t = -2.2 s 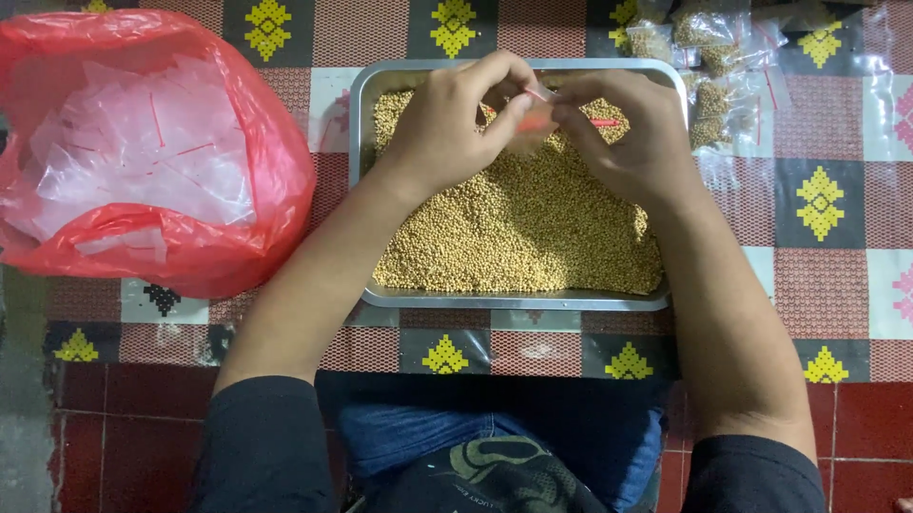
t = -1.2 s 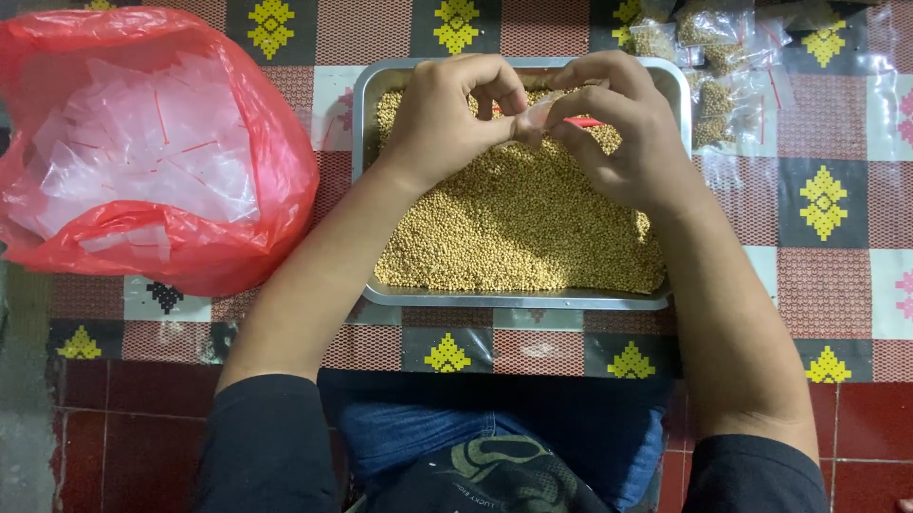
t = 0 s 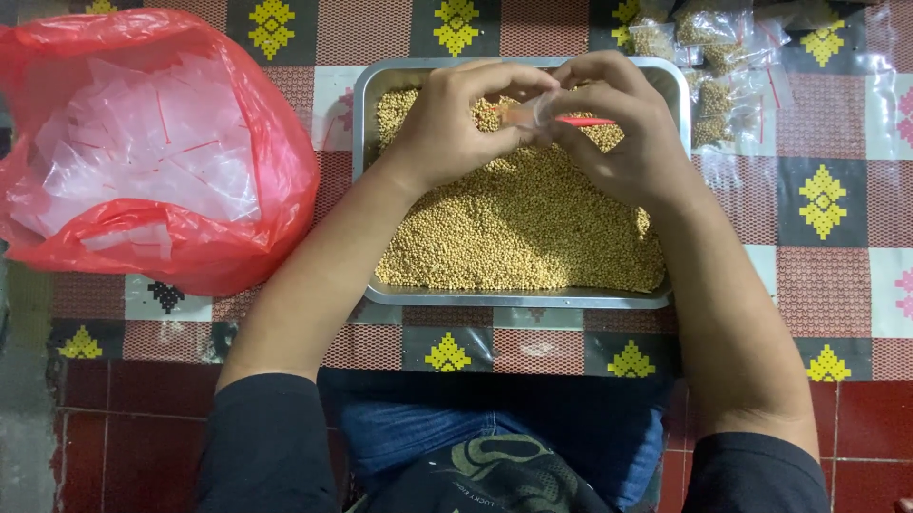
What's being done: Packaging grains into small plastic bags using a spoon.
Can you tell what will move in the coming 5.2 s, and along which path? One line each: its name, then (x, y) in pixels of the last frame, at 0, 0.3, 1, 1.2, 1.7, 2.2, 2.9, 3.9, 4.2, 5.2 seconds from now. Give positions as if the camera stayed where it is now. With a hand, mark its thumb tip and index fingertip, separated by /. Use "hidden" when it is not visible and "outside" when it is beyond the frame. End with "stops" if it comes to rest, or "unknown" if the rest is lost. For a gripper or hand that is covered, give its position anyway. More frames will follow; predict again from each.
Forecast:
red plastic spoon: (565, 121) (565, 121) (552, 80) (545, 94) (603, 117) (552, 141) (556, 136) (588, 95) (568, 101) (574, 82)
small clear zip bag: (528, 114) (508, 62) (484, 40) (475, 35) (474, 36) (473, 42) (501, 64) (503, 108) (503, 112) (479, 69)
left hand: (546, 134)/(555, 88) (530, 81)/(521, 36) (507, 52)/(491, 8) (497, 44)/(476, 10) (495, 46)/(474, 9) (499, 51)/(477, 14) (521, 85)/(511, 34) (531, 134)/(533, 85) (522, 134)/(531, 91) (524, 84)/(508, 60)
right hand: (550, 127)/(546, 108) (579, 96)/(578, 86) (609, 81)/(599, 78) (596, 91)/(587, 80) (672, 77)/(673, 91) (576, 130)/(565, 133) (584, 115)/(578, 124) (636, 79)/(635, 87) (611, 85)/(611, 77) (620, 85)/(626, 80)

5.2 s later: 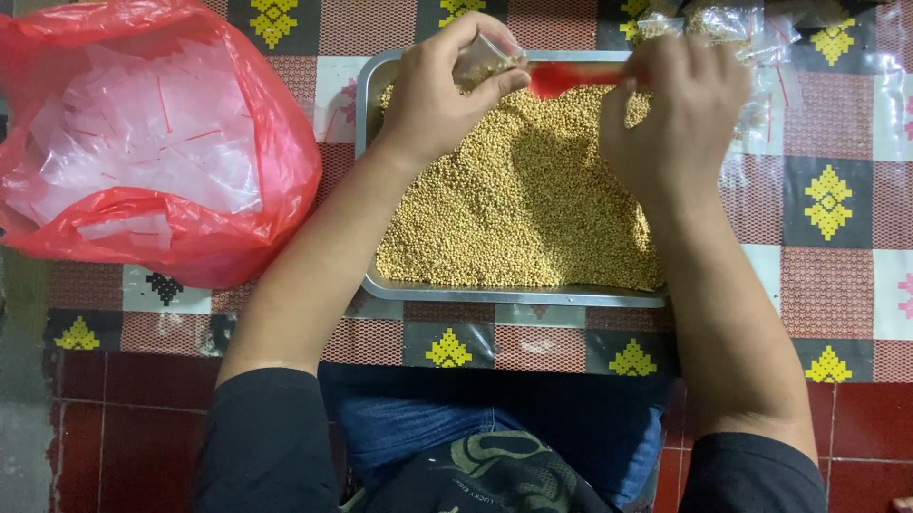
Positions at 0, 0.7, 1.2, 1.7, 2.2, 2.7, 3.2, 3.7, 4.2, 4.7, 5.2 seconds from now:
red plastic spoon: (585, 76) (559, 105) stops
small clear zip bag: (488, 61) (539, 93) (550, 111) (551, 117) (552, 115) (553, 114) (689, 38) stops
small clear zip bag: hidden hidden hidden hidden hidden hidden hidden hidden hidden (256, 21) (522, 62)
left hand: (533, 77)/(517, 52) (548, 107)/(549, 78) (543, 113)/(541, 107) (539, 112)/(538, 105) (535, 103)/(535, 104) (536, 101)/(542, 98) (489, 40)/outside (164, 76)/(144, 71) (151, 60)/(149, 43) (203, 4)/(187, 28) (496, 58)/(508, 60)
right hand: (630, 80)/(637, 75) (574, 107)/(580, 105) (574, 97)/(581, 85) (570, 102)/(577, 82) (573, 98)/(582, 83) (583, 97)/(574, 95) (669, 60)/outside (646, 66)/outside (649, 58)/(698, 3) (643, 60)/(661, 11) (593, 81)/(585, 74)

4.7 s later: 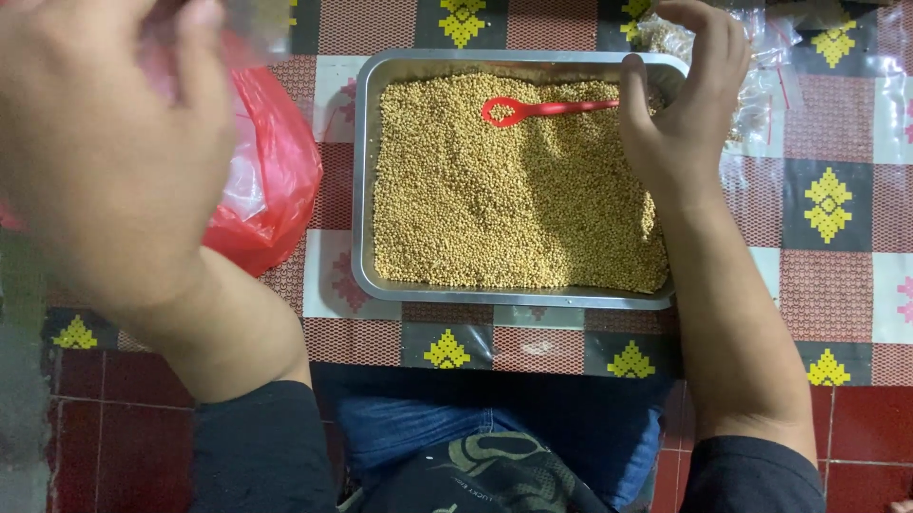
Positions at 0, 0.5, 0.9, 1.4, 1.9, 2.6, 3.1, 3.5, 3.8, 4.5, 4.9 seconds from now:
small clear zip bag: (250, 26) (517, 66) (540, 97) (555, 94) (563, 95) (542, 108) (531, 118) (526, 126) (545, 122) (533, 103) (505, 39)
left hand: (196, 8)/(180, 33) (491, 62)/(504, 64) (525, 100)/(530, 96) (541, 101)/(546, 53) (545, 90)/(544, 82) (544, 97)/(553, 92) (552, 128)/(529, 89) (533, 137)/(526, 102) (560, 158)/(568, 83) (551, 103)/(554, 83) (519, 55)/(509, 8)
right hand: (640, 64)/(658, 15) (590, 85)/(582, 77) (559, 113)/(564, 102) (586, 90)/(595, 70) (568, 108)/(554, 92) (563, 104)/(572, 97) (543, 129)/(554, 116) (542, 137)/(551, 124) (557, 122)/(557, 120) (563, 119)/(560, 79) (579, 116)/(569, 107)

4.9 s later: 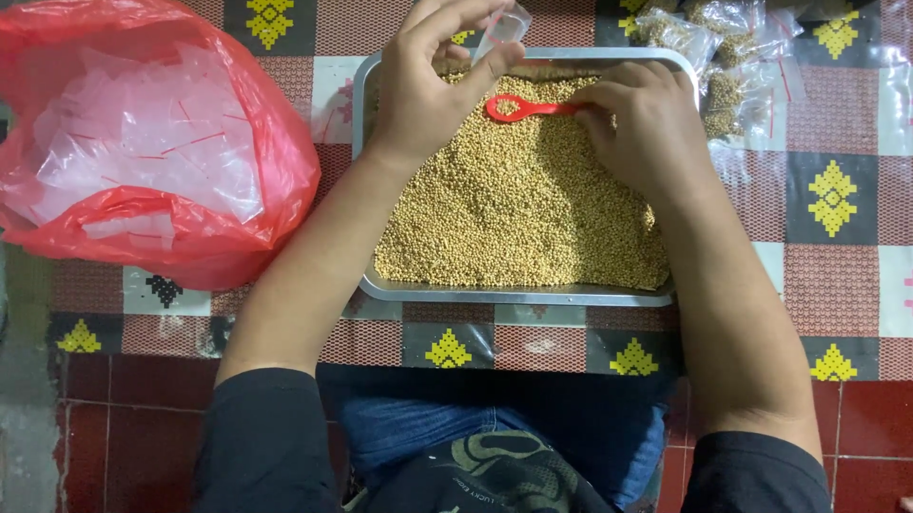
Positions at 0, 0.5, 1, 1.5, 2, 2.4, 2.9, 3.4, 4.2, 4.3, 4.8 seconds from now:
red plastic spoon: (548, 108) (550, 89) (564, 109) (549, 129) (575, 114) (599, 89) (554, 95) (586, 66) (550, 122) stops
small clear zip bag: (502, 31) (497, 28) (496, 29) (498, 33) (509, 80) (504, 95) (500, 102) (499, 84) (513, 79) (521, 90) (538, 104)
left hand: (517, 48)/outside (514, 44)/outside (513, 47)/(494, 3) (514, 51)/(498, 9) (530, 103)/(527, 52) (524, 118)/(534, 67) (531, 127)/(530, 84) (529, 102)/(525, 64) (505, 48)/(548, 36) (519, 63)/(559, 40) (537, 97)/(565, 52)
right hand: (579, 110)/(568, 101) (601, 97)/(593, 84) (599, 105)/(569, 104) (576, 116)/(557, 120) (620, 88)/(602, 105) (659, 67)/(646, 91) (581, 71)/(588, 76) (641, 46)/(640, 52) (552, 104)/(560, 76) (547, 115)/(559, 92) (560, 100)/(572, 88)

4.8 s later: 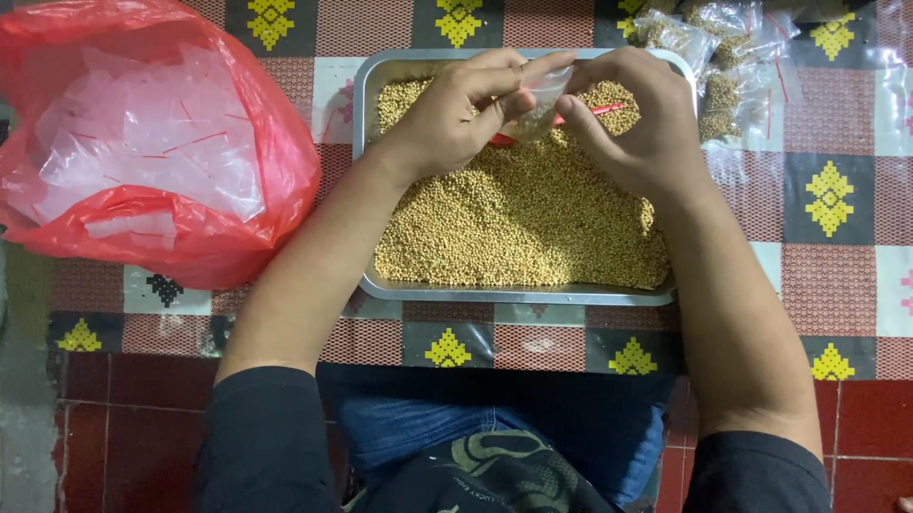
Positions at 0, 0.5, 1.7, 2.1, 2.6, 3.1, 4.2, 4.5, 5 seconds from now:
small clear zip bag: (538, 104) (544, 102) (551, 100) (675, 19) (683, 15) stops
small clear zip bag: hidden hidden hidden hidden hidden hidden (371, 45) (537, 70) (552, 80)
left hand: (537, 97)/(564, 53) (534, 96)/(533, 93) (537, 98)/(542, 93) (514, 50)/(512, 21) (149, 50)/(140, 114) (210, 94)/(182, 82) (342, 14)/(324, 10) (513, 54)/(509, 44) (550, 88)/(548, 37)
right hand: (559, 100)/(571, 88) (565, 105)/(572, 100) (560, 95)/(556, 84) (690, 41)/outside (654, 58)/outside (653, 55)/outside (640, 56)/(654, 16) (606, 69)/(566, 80) (568, 93)/(566, 79)

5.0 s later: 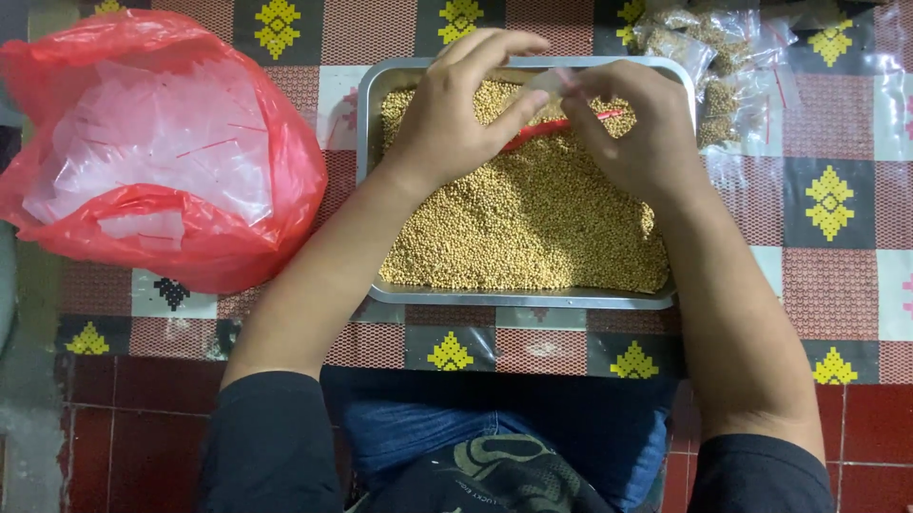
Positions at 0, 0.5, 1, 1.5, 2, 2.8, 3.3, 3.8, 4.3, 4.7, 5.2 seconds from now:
red plastic spoon: (552, 127) (552, 127) (552, 127) (552, 127) (543, 131) (564, 101) (590, 88) (598, 92) (554, 119) (553, 129) (581, 107)
small clear zip bag: (549, 88) (550, 101) (535, 121) (535, 115) (505, 62) (491, 46) (490, 46) (490, 46) (491, 50) (495, 61) (490, 85)
left hand: (547, 96)/(545, 47) (541, 106)/(538, 92) (535, 124)/(520, 106) (554, 142)/(560, 94) (531, 81)/(518, 26) (514, 57)/(497, 15) (512, 58)/(496, 16) (512, 57)/(498, 17) (514, 65)/(499, 17) (516, 77)/(505, 26) (515, 99)/(514, 51)
right hand: (566, 101)/(563, 87) (553, 116)/(579, 66) (552, 128)/(551, 122) (557, 124)/(552, 119) (560, 134)/(555, 117) (581, 90)/(598, 87) (630, 71)/(638, 83) (636, 72)/(651, 91) (573, 119)/(563, 106) (574, 117)/(559, 121) (603, 91)/(587, 100)

